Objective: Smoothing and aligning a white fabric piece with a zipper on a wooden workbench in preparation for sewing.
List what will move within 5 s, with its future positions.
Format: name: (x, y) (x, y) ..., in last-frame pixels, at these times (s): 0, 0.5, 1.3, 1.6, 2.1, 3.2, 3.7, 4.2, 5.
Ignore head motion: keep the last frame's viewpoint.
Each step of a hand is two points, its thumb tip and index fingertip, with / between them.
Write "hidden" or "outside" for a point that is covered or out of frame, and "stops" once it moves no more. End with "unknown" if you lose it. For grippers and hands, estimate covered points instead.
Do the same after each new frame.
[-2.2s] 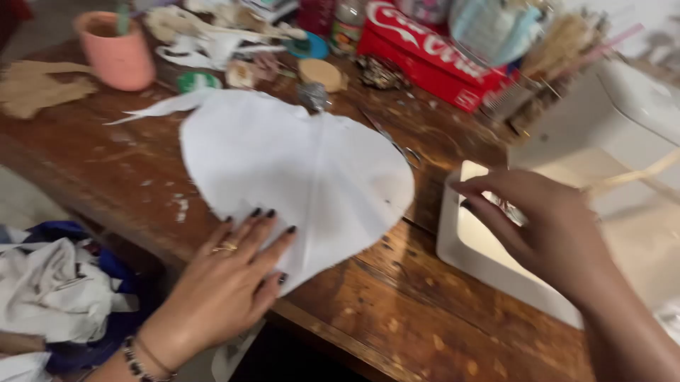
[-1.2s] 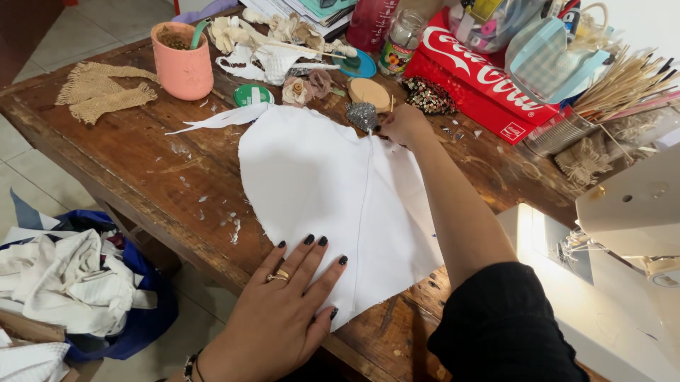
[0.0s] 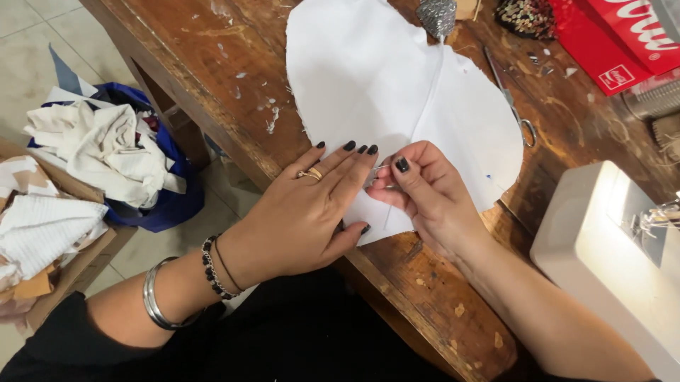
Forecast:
white heart-shaped fabric piece with zipper: (404, 111) (407, 119) (372, 160) (366, 163) (367, 161) (362, 159) (361, 161) (357, 167) (336, 164)
silver sewing pin: (379, 168) (374, 178) (338, 229) (336, 236) (344, 247) (339, 251) (343, 251) (343, 257) (262, 221)
blue-headed sewing pin: (490, 177) (490, 177) (490, 177) (490, 177) (490, 177) (490, 177) (490, 177) (490, 177) (427, 234)
left hand: (367, 225)/(372, 158) (362, 232)/(352, 242) (297, 262)/(304, 261) (323, 263)/(323, 241) (333, 259)/(341, 260) (331, 269)/(343, 261) (331, 279)/(337, 272) (329, 280)/(329, 245) (235, 237)/(262, 219)
right hand: (400, 163)/(395, 167) (393, 172)/(389, 173) (364, 223)/(361, 222) (360, 233)/(358, 228) (361, 237)/(359, 234) (343, 239)/(340, 238) (346, 239)/(335, 227) (352, 271)/(338, 238) (441, 238)/(427, 227)

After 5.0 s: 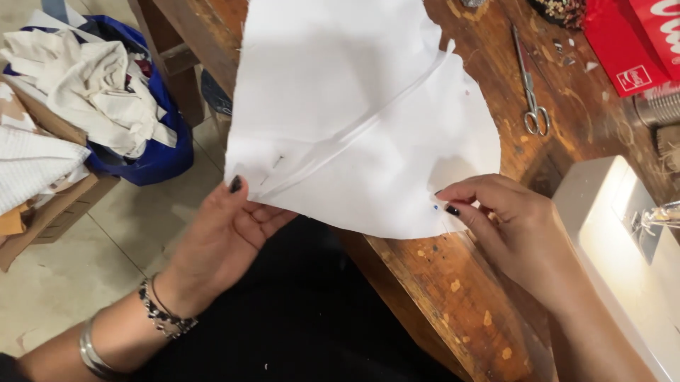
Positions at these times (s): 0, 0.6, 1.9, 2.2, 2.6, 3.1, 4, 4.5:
white heart-shaped fabric piece with zipper: (361, 117) (364, 113) (354, 133) (426, 157) (394, 121) (409, 112) (412, 114) (427, 110)
silver sewing pin: (272, 170) (272, 166) (215, 123) (336, 88) outside (355, 2) stops
blue-headed sewing pin: (436, 207) (450, 184) hidden hidden hidden hidden hidden hidden
white fabric offcut strip: hidden hidden outside outside (511, 50) (521, 56) stops
left hand: (242, 184)/(271, 170) (309, 197)/(294, 146) (244, 159)/(245, 118) (347, 131)/(355, 105) (344, 36)/outside (440, 224)/(467, 196) (450, 206)/(442, 214) (459, 212)/(446, 221)
right hand: (457, 208)/(443, 196) (465, 177)/(459, 184) (452, 165)/(475, 169) (496, 230)/(517, 243) (514, 229)/(529, 220) (501, 168)/(508, 164) (488, 223)/(478, 204) (478, 235)/(467, 212)

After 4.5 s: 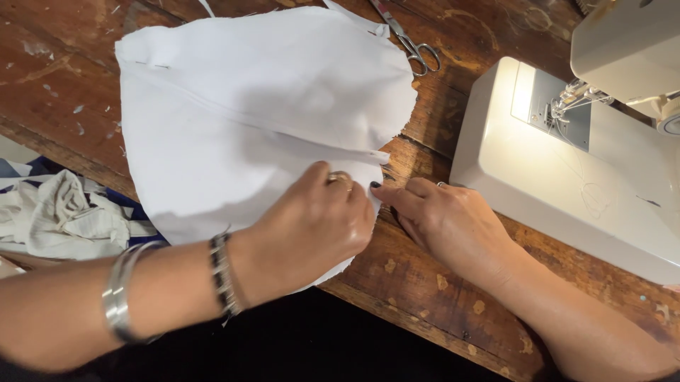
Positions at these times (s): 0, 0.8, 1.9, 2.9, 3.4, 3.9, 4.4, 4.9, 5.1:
white heart-shaped fabric piece with zipper: (260, 129) (280, 138) (269, 154) (267, 136) (270, 132) (269, 133) (277, 149) (274, 141) (273, 145)
left hand: (347, 205)/(343, 218) (422, 282)/(415, 287) (305, 346)/(297, 289) (319, 307)/(328, 239) (330, 161)/(347, 154) (360, 185)/(335, 149) (300, 176)/(306, 119) (364, 137)/(382, 103) (371, 157)/(381, 109)
right hand: (400, 208)/(379, 192) (438, 255)/(415, 242) (360, 268)/(347, 246) (376, 169)/(376, 147) (399, 127)/(394, 115) (383, 172)/(366, 160) (405, 181)/(366, 166) (434, 134)/(421, 127) (414, 148)/(406, 134)

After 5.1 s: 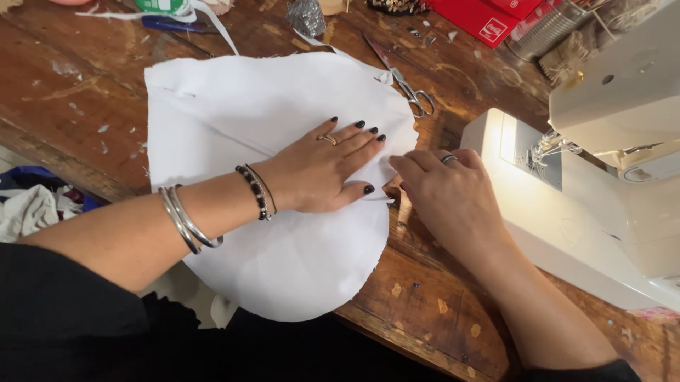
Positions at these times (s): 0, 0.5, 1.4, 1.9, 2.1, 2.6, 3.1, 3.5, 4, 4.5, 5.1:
white heart-shaped fabric piece with zipper: (276, 170) (273, 164) (233, 151) (256, 156) (259, 126) (254, 136) (248, 146) (245, 140) (234, 143) (234, 145) (237, 149)
silver sewing pin: (183, 93) (209, 63) (200, 52) hidden hidden hidden hidden (336, 66) stops
left hand: (370, 187)/(379, 143) (337, 208)/(363, 167) (266, 247)/(288, 172) (225, 191)/(285, 169) (191, 119)/(281, 111) (273, 254)/(299, 245) (278, 263)/(278, 256) (260, 274)/(263, 247) (241, 269)/(217, 225) (238, 273)/(228, 231) (245, 285)/(251, 265)
right hand: (408, 180)/(401, 168) (399, 213)/(390, 215) (410, 197)/(373, 172) (369, 271)/(348, 249) (385, 260)/(358, 247) (328, 264)/(319, 249) (325, 274)/(309, 254) (283, 228)/(252, 185) (282, 253)/(245, 204) (310, 280)/(289, 279) (337, 277)/(322, 274)

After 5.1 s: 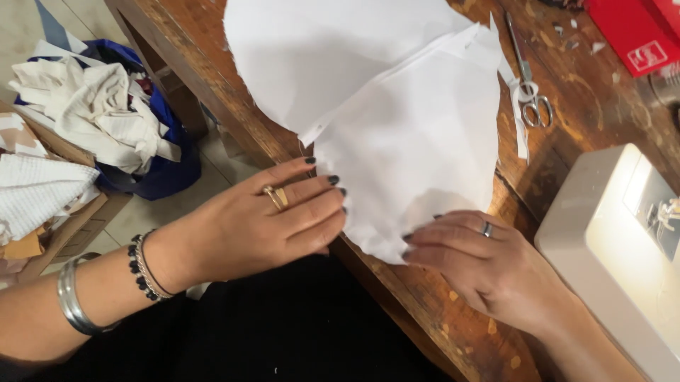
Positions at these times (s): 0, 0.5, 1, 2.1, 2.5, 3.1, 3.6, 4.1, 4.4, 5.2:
white heart-shaped fabric piece with zipper: (372, 101) (371, 102) (367, 100) (384, 91) (385, 90) (393, 98) (395, 96) (387, 88) (372, 90) (364, 94)
left hand: (332, 240)/(344, 223) (365, 297)/(390, 253) (360, 278)/(365, 249) (312, 103)/(310, 108) (309, 110)/(307, 113) (345, 101)/(333, 107) (361, 168)/(371, 169) (308, 103)/(329, 87) (294, 107)/(317, 89) (285, 107)/(296, 98)
right hand: (428, 267)/(408, 258) (474, 260)/(422, 245) (464, 259)/(434, 240) (362, 141)/(343, 118) (362, 140)/(357, 106) (372, 148)/(367, 120) (385, 148)/(384, 94) (361, 159)/(348, 133) (346, 201)/(324, 147) (336, 223)/(316, 147)

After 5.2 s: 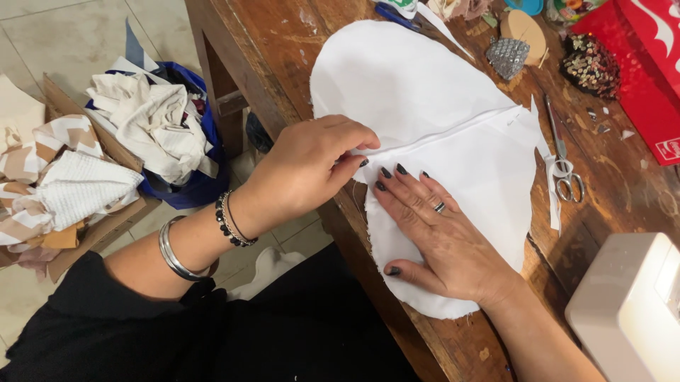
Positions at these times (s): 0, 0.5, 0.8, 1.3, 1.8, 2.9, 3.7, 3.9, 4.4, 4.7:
white heart-shaped fabric piece with zipper: (430, 154) (436, 157) (442, 164) (452, 168) (453, 169) (446, 163) (442, 159) (441, 160) (441, 163) (448, 164)
left hand: (359, 155)/(370, 149) (345, 147)/(353, 141) (314, 124)/(316, 110) (351, 90)/(336, 77) (368, 172)/(380, 140) (358, 161)/(368, 140) (356, 162)/(373, 136) (363, 164)/(381, 136) (363, 166)/(382, 135) (390, 166)/(401, 130)
right hand: (387, 263)/(378, 191) (381, 182)/(372, 165) (384, 186)/(374, 170) (387, 187)/(378, 175) (394, 184)/(381, 173) unknown

